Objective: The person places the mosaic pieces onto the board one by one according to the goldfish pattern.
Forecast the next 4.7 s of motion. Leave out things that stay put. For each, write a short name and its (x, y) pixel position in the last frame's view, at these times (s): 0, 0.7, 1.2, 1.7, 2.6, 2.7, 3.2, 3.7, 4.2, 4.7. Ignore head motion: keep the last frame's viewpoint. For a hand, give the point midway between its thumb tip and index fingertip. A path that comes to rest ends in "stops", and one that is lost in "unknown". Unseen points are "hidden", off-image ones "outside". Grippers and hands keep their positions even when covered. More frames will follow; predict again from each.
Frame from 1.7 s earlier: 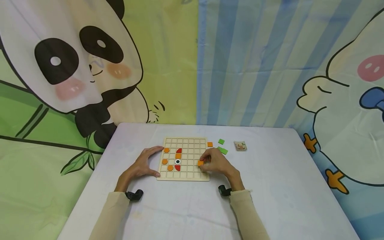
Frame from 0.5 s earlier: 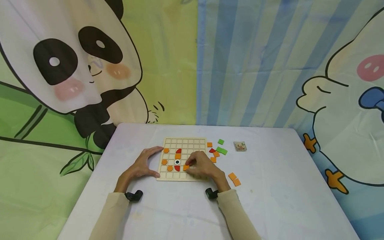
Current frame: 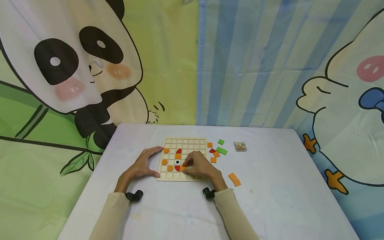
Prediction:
orange square tile: (214, 160) (214, 160) (214, 160) (213, 161) (207, 160) (205, 160) (199, 161) (195, 162) (190, 161) (186, 161)
right hand: (181, 170) (188, 166) (210, 161) (211, 163) (206, 162) (204, 163) (198, 163) (194, 164) (188, 163) (184, 163)

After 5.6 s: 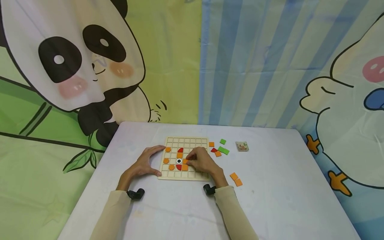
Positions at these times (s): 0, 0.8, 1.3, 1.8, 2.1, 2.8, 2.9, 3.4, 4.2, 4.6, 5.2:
orange square tile: (218, 154) (218, 154) (218, 154) (219, 158) (218, 159) (216, 159) (216, 158) (207, 157) (189, 155) stops
right hand: (184, 162) (197, 162) (216, 156) (218, 159) (218, 159) (216, 161) (215, 160) (206, 158) (188, 156) (186, 156) (185, 156)

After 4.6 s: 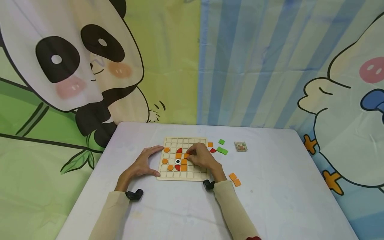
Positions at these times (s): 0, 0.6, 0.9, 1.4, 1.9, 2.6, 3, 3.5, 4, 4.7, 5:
orange square tile: (211, 145) (211, 145) (211, 145) (211, 145) (211, 145) (210, 145) (210, 145) (210, 145) (211, 146) (208, 149) (203, 156)
right hand: (185, 156) (184, 156) (183, 156) (185, 155) (203, 148) (210, 144) (207, 144) (209, 145) (210, 147) (207, 151) (202, 158)

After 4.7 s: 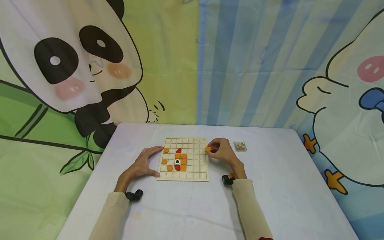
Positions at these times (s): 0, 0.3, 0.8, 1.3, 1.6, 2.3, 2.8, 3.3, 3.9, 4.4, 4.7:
orange square tile: (208, 149) (203, 156) (195, 164) (191, 167) stops
right hand: (207, 151) (201, 158) (193, 165) (190, 169) (189, 169) (188, 170) (201, 168) (222, 172) (232, 180) (231, 177) (228, 175)

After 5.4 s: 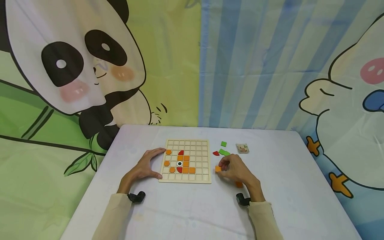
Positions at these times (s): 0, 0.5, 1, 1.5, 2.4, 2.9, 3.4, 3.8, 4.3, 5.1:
orange square tile: (218, 169) (206, 163) (198, 163) (194, 164) stops
right hand: (217, 172) (205, 166) (197, 166) (194, 166) (192, 166) (193, 164) (205, 166) (215, 167) (230, 176) (239, 186)

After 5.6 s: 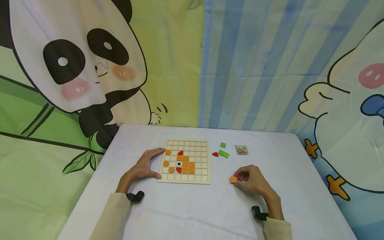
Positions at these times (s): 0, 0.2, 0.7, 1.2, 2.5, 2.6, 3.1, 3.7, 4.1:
orange square tile: (233, 179) (226, 176) (211, 169) (200, 162) (194, 158) stops
right hand: (233, 182) (227, 179) (211, 172) (200, 164) (194, 159) (193, 159) (192, 159) (191, 159) (202, 153)

